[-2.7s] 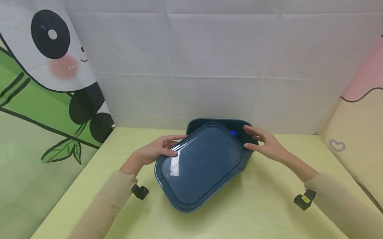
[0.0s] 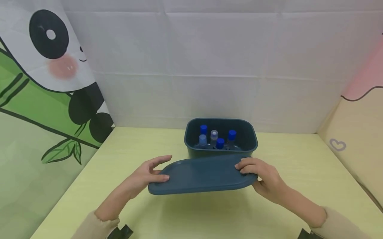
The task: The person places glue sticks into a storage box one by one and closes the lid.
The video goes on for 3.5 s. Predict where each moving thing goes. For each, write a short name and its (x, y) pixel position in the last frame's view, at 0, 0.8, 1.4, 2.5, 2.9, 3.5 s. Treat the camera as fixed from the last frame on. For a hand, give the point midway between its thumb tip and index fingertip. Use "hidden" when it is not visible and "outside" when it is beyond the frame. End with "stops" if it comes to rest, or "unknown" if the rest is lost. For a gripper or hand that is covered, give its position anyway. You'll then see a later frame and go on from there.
dark blue plastic lid: (203, 175) (200, 166) (211, 137) (221, 134) stops
left hand: (166, 166) (159, 156) (174, 128) (187, 129) stops
right hand: (238, 173) (237, 163) (239, 138) (245, 135) (244, 135) (244, 130)

